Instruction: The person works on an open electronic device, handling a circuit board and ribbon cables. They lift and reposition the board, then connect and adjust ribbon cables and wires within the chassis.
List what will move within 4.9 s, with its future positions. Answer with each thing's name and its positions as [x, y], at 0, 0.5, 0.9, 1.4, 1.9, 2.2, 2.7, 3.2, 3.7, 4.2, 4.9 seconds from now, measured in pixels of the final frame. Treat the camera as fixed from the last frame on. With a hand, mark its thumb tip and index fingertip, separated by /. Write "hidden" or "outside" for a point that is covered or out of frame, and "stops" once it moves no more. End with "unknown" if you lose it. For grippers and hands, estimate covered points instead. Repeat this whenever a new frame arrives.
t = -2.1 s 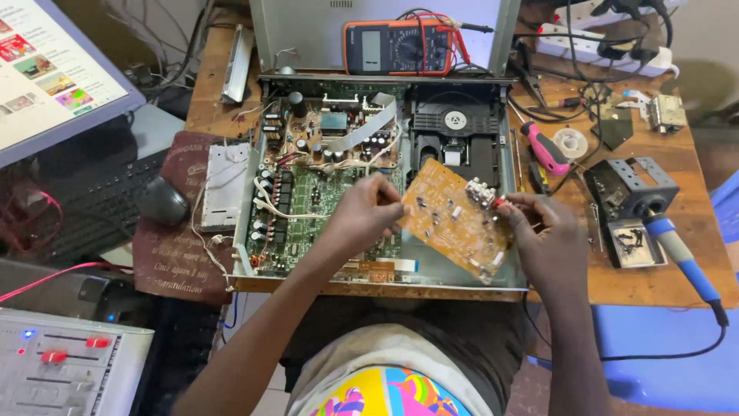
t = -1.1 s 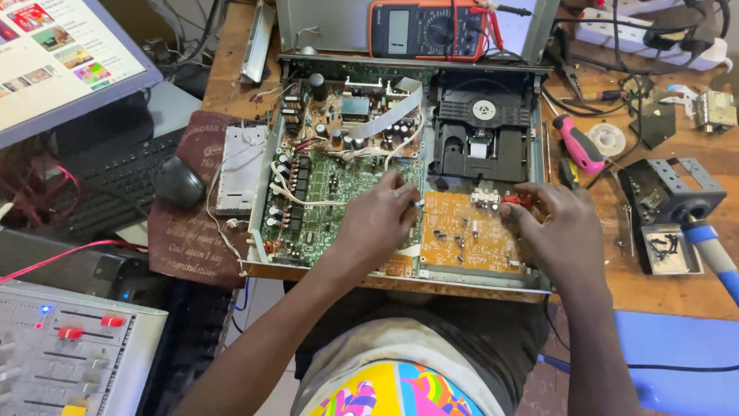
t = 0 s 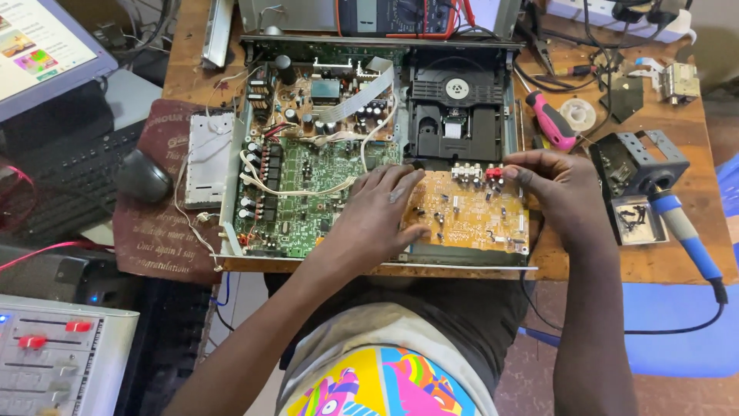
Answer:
orange circuit board: [470, 210] [480, 210] [457, 210] [476, 174] [466, 215] [466, 203] [465, 193] [465, 206] [464, 207] [458, 209] [458, 219]
left hand: [430, 232]/[423, 169] [450, 241]/[439, 162] [416, 173]/[432, 159] [440, 109]/[439, 81] [397, 157]/[425, 128] [428, 164]/[431, 137] [420, 180]/[441, 167] [429, 159]/[436, 153] [387, 212]/[394, 170] [419, 254]/[407, 168] [425, 250]/[417, 173]
right hand: [506, 174]/[503, 162] [511, 169]/[509, 155] [509, 194]/[505, 173] [507, 204]/[514, 201] [506, 222]/[499, 232] [510, 217]/[500, 216] [513, 198]/[531, 177] [520, 199]/[526, 174] [517, 202]/[525, 176] [511, 208]/[518, 182] [488, 225]/[489, 200]

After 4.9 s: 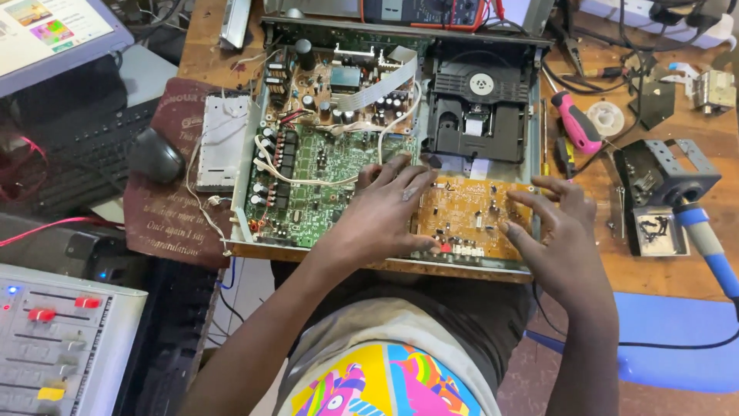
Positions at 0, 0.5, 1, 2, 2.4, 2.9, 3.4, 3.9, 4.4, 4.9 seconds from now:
orange circuit board: [476, 217] [478, 218] [469, 232] [464, 232] [464, 234] [464, 232] [466, 227] [467, 225] [474, 225] [474, 225]
left hand: [440, 247]/[436, 168] [439, 262]/[444, 178] [429, 300]/[437, 198] [416, 274]/[424, 259] [417, 275]/[422, 257] [421, 277]/[424, 258] [449, 274]/[460, 251] stops
right hand: [507, 226]/[509, 200] [474, 243]/[469, 207] [468, 267]/[461, 224] [467, 275]/[458, 245] [470, 277]/[461, 245] [471, 248]/[458, 226] [478, 245]/[462, 217] [477, 243]/[464, 211] [501, 233]/[490, 190] [491, 248]/[480, 197]

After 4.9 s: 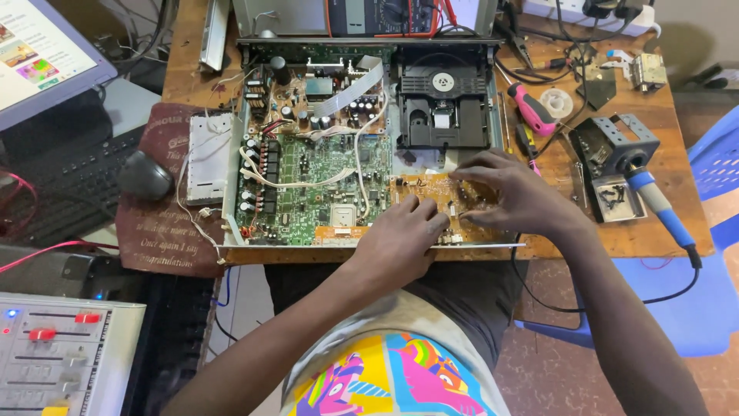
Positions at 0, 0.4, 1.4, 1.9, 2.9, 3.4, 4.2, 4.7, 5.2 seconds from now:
short white ribbon cable: [450, 161] [450, 161] [450, 161] [450, 161] [450, 161] [450, 161] [450, 161] [450, 161] [427, 165]
left hand: [431, 252]/[436, 230] [465, 233]/[441, 178] [405, 181]/[415, 171] [412, 186]/[419, 177] [418, 179]/[424, 168] [415, 184]/[431, 170] [413, 194]/[429, 178] [395, 186]/[415, 178] [365, 172]/[371, 145]
right hand: [465, 225]/[451, 180] [472, 219]/[455, 175] [475, 201]/[456, 174] [479, 201]/[458, 176] [478, 203]/[455, 170] [481, 201]/[459, 174] [483, 197]/[461, 178] [462, 195]/[451, 186] [440, 176]/[429, 166]

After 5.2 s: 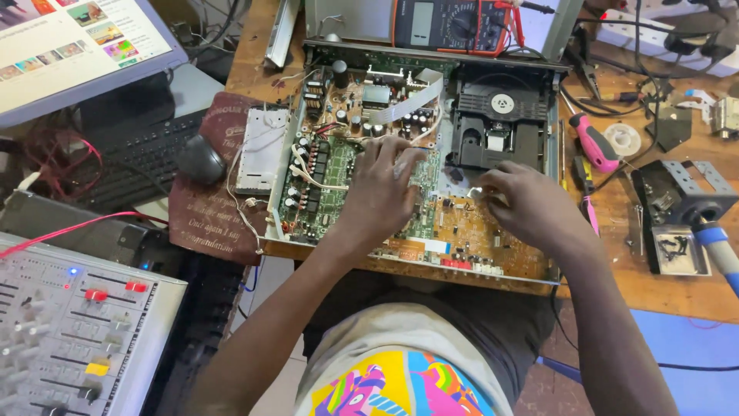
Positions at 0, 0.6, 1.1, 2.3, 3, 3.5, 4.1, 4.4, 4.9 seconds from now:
short white ribbon cable: [476, 188] [498, 181] [509, 175] [512, 184] [500, 185] [492, 195] [490, 198] [498, 200] [488, 203]
left hand: [411, 186]/[422, 161] [430, 192]/[425, 195] [435, 191]/[433, 188] [445, 164]/[468, 151] [472, 178]/[475, 146] [433, 213]/[436, 201] [432, 206]/[446, 176] [436, 205]/[458, 148] [399, 137]/[395, 121]
right hand: [488, 201]/[477, 189] [502, 192]/[500, 183] [514, 179]/[515, 178] [506, 201]/[506, 182] [508, 200]/[510, 181] [488, 201]/[490, 194] [489, 206]/[486, 199] [497, 207]/[493, 200] [444, 141]/[448, 106]

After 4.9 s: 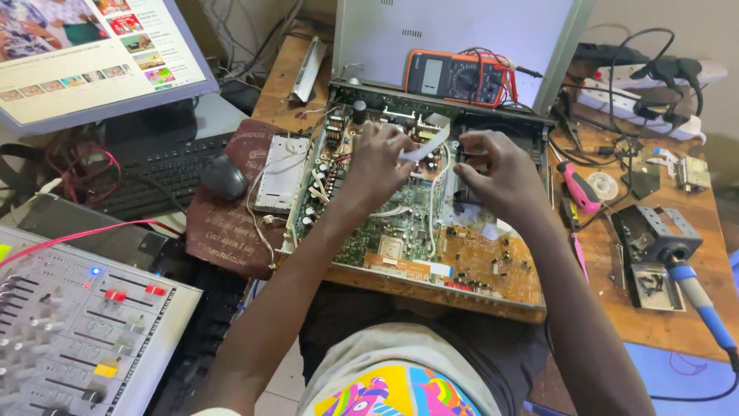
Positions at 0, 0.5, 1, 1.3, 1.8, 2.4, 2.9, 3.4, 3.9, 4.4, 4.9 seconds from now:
long grey ribbon cable: [428, 144] [436, 165] [441, 165] [447, 170] [454, 168] [452, 167] [447, 141] [451, 169] stops
white wire bundle with connector: [375, 214] [375, 214] [375, 214] [375, 214] [375, 214] [382, 208] [371, 206] [343, 197] [338, 210] stops
left hand: [413, 167]/[411, 153] [422, 176]/[430, 170] [431, 187]/[433, 184] [430, 190]/[436, 182] [445, 186]/[446, 180] [387, 219]/[387, 211] [377, 219]/[384, 211] [335, 197]/[347, 194] [387, 248]/[396, 239] [393, 253]/[396, 255] [390, 258]/[394, 262]
right hand: [457, 171]/[461, 142] [450, 169]/[446, 141] [435, 192]/[427, 164] [449, 190]/[435, 170] [457, 186]/[440, 167] [463, 181]/[455, 160] [410, 180]/[399, 169] [455, 222]/[450, 212] [420, 266]/[410, 252] [417, 270]/[410, 262] [415, 272]/[410, 265]

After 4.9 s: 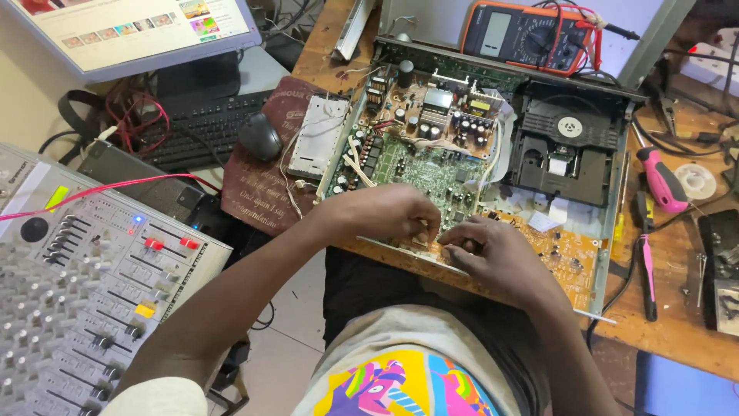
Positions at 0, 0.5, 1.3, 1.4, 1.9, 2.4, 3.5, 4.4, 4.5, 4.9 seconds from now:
white wire bundle with connector: [369, 183] [369, 183] [370, 185] [371, 186] [386, 197] [401, 200] [391, 190] [410, 191] [407, 202] [409, 204]
left hand: [423, 238]/[426, 243] [424, 234]/[428, 239] [424, 238]/[425, 239] [425, 235]/[424, 237] [424, 230]/[436, 232] [431, 234]/[451, 221] [425, 227]/[433, 234] [410, 203]/[423, 190] [420, 218]/[432, 208] [429, 207]/[426, 209]
right hand: [449, 257]/[444, 247] [449, 254]/[442, 247] [449, 252]/[442, 248] [449, 253]/[442, 249] [448, 252]/[441, 248] [449, 252]/[444, 249] [448, 241]/[447, 222] [435, 222]/[425, 208] [438, 220]/[427, 201] [446, 218]/[441, 206]

